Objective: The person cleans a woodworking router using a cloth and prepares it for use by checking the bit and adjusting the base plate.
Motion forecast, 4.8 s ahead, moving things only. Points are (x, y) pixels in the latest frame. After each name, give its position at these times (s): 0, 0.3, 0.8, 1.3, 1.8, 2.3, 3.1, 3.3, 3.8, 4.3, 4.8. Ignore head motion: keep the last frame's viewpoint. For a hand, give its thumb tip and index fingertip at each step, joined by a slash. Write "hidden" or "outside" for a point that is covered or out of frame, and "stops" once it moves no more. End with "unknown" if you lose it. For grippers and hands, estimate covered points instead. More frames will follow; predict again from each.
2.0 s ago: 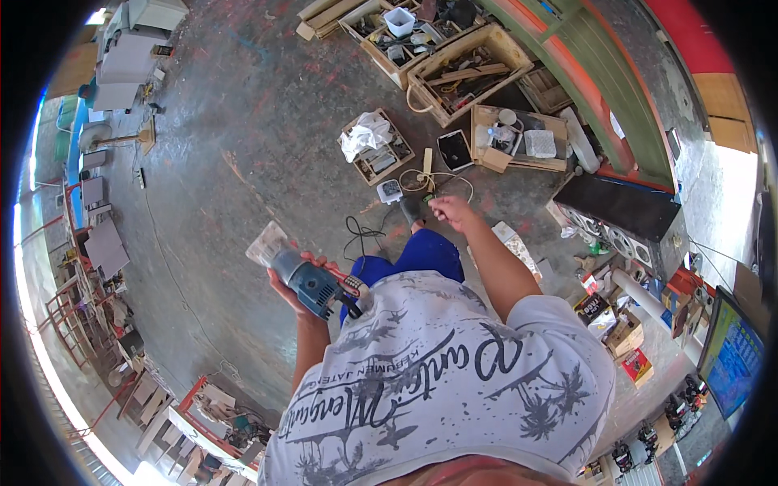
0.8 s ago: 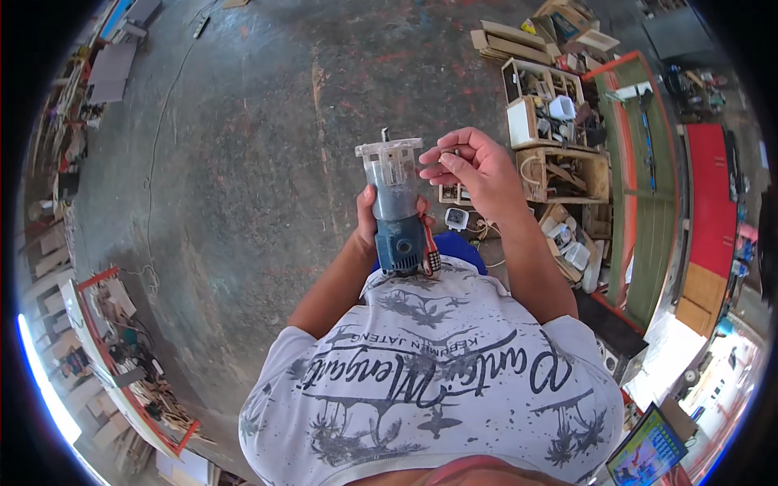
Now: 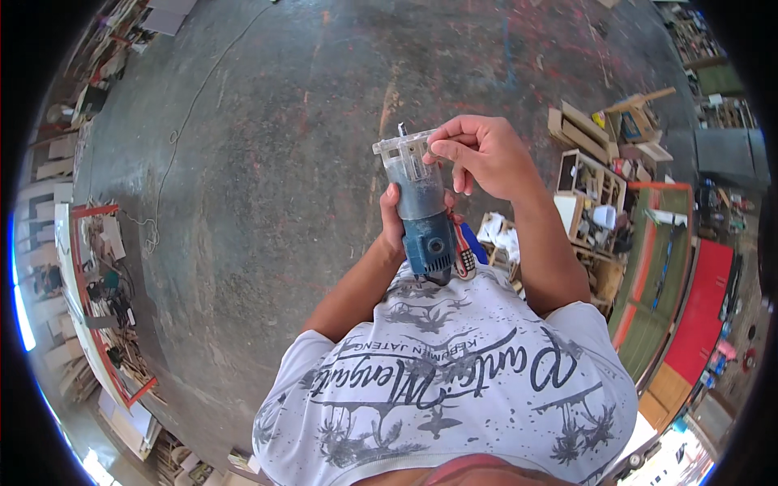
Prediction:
blue trim router with clear base: (421, 209) (415, 211) (422, 214) (427, 207) (443, 209) (441, 180) (429, 215) (431, 212) (416, 209) stops
small red-handled brush: (462, 247) (454, 252) (459, 253) (462, 255) (472, 253) (475, 231) (459, 255) (461, 252) (442, 250) stops
left hand: (385, 181)/(440, 178) (378, 184)/(435, 174) (389, 186)/(444, 178) (392, 182)/(456, 171) (416, 183)/(470, 179) (414, 148)/(471, 156) (404, 189)/(452, 186) (404, 185)/(454, 182) (392, 184)/(447, 184) stops
right hand: (436, 146)/(431, 143) (413, 147)/(415, 141) (421, 150)/(427, 142) (510, 150)/(481, 143) (467, 156)/(458, 142) (469, 116)/(451, 94) (446, 163)/(437, 149) (451, 156)/(442, 143) (436, 171)/(417, 156) (435, 161)/(434, 156) (438, 166)/(438, 161)

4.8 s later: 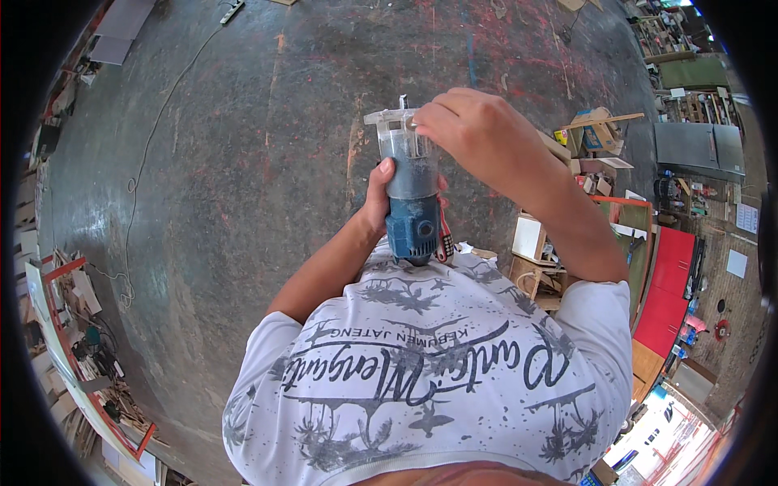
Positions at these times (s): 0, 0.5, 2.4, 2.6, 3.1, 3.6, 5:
left hand: (383, 157)/(436, 159) (387, 159)/(440, 162) (370, 151)/(426, 150) (369, 150)/(426, 155) (376, 149)/(431, 158) (378, 148)/(430, 158) (371, 142)/(424, 157)
right hand: (440, 135)/(441, 129) (443, 130)/(427, 109) (428, 168)/(429, 157) (430, 135)/(423, 121) (431, 123)/(424, 118) (424, 123)/(428, 116) (402, 117)/(411, 105)

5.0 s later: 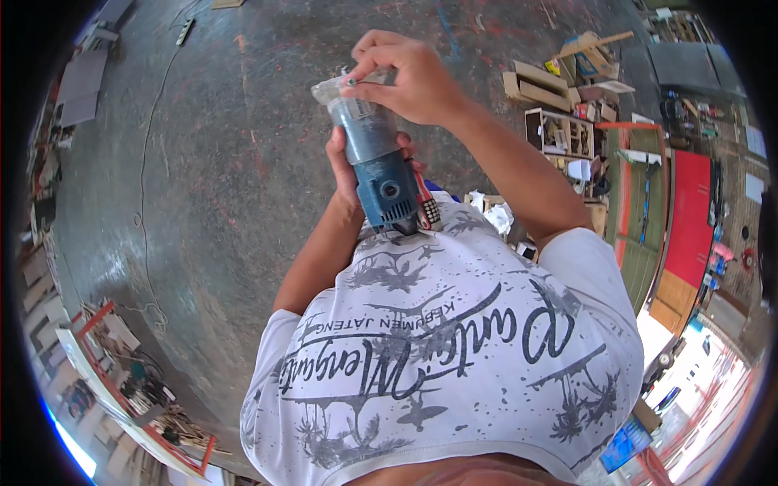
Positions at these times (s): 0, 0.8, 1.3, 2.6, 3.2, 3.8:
blue trim router with clear base: (373, 154) (370, 150) (376, 157) (292, 115) (199, 81) outside
left hand: (328, 126)/(390, 126) (320, 125)/(386, 117) (329, 131)/(396, 120) (259, 101)/(316, 93) (175, 79)/(215, 63) outside/(451, 467)
right hand: (350, 93)/(357, 78) (343, 94)/(337, 76) (349, 106)/(353, 85) (247, 68)/(264, 49) (176, 44)/(182, 33) outside

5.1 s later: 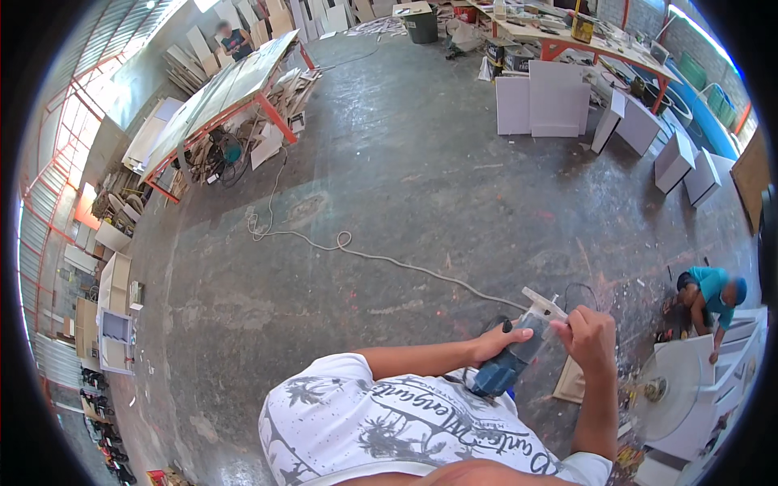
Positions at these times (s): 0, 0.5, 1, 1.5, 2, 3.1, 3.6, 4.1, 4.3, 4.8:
blue trim router with clear base: (517, 349) (638, 137) (646, 94) (690, 112) (715, 91) hidden hidden hidden hidden hidden
left hand: (531, 326)/(540, 332) (641, 120)/(642, 137) (649, 87)/(653, 101) (691, 104)/(693, 120) (714, 85)/(716, 95) unknown
right hand: (560, 322)/(572, 325) (652, 118)/(658, 120) (656, 83)/(660, 85) (700, 104)/(703, 107) (720, 88)/(721, 90) unknown

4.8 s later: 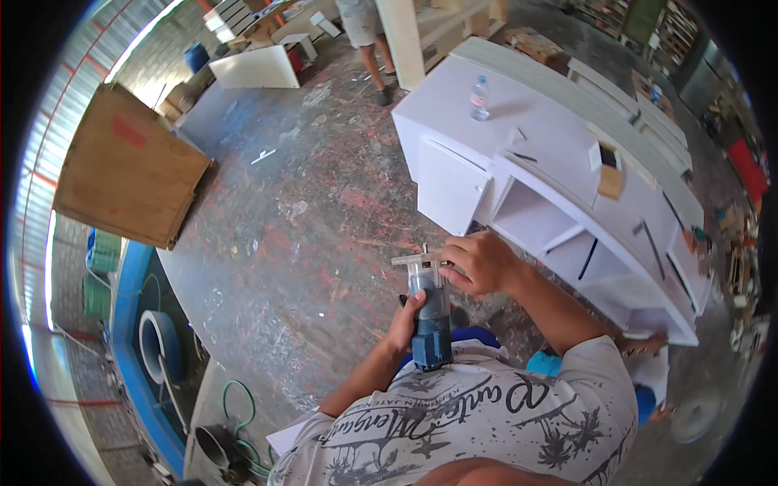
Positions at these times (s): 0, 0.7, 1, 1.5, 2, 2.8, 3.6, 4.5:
blue trim router with clear base: (429, 312) (231, 85) (257, 46) outside outside outside outside hidden
left hand: (418, 289)/(445, 298) (226, 79)/(240, 85) (255, 39)/(265, 46) outside outside outside outside outside
right hand: (443, 267)/(455, 265) (229, 66)/(235, 64) (258, 30)/(263, 29) outside outside outside outside outside

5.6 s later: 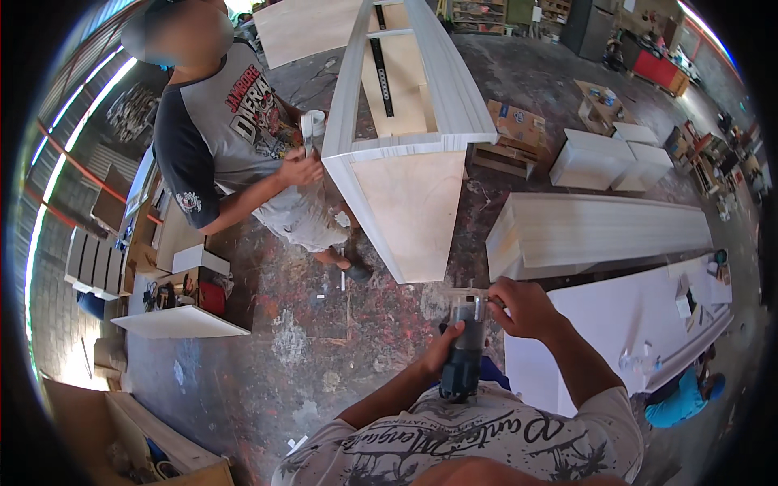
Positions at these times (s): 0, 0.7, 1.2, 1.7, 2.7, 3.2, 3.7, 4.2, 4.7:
blue trim router with clear base: (464, 344) (553, 386) (585, 401) (580, 403) (580, 396) (579, 389) (577, 405) stops
left hand: (458, 320)/(481, 334) (565, 366)/(567, 375) (601, 388)/(597, 389) (594, 390)/(592, 388) (594, 387)/(592, 381) (590, 377)/(590, 378) (593, 396)/(593, 384) (593, 391)/(591, 382) (595, 388)/(594, 383)
right hand: (492, 306)/(497, 301) (606, 367)/(599, 358) (632, 392)/(641, 386) (626, 384)/(637, 385) (625, 376)/(633, 379) (622, 371)/(629, 366) (618, 384)/(627, 388) (619, 378)/(627, 382) (638, 376)/(638, 375)

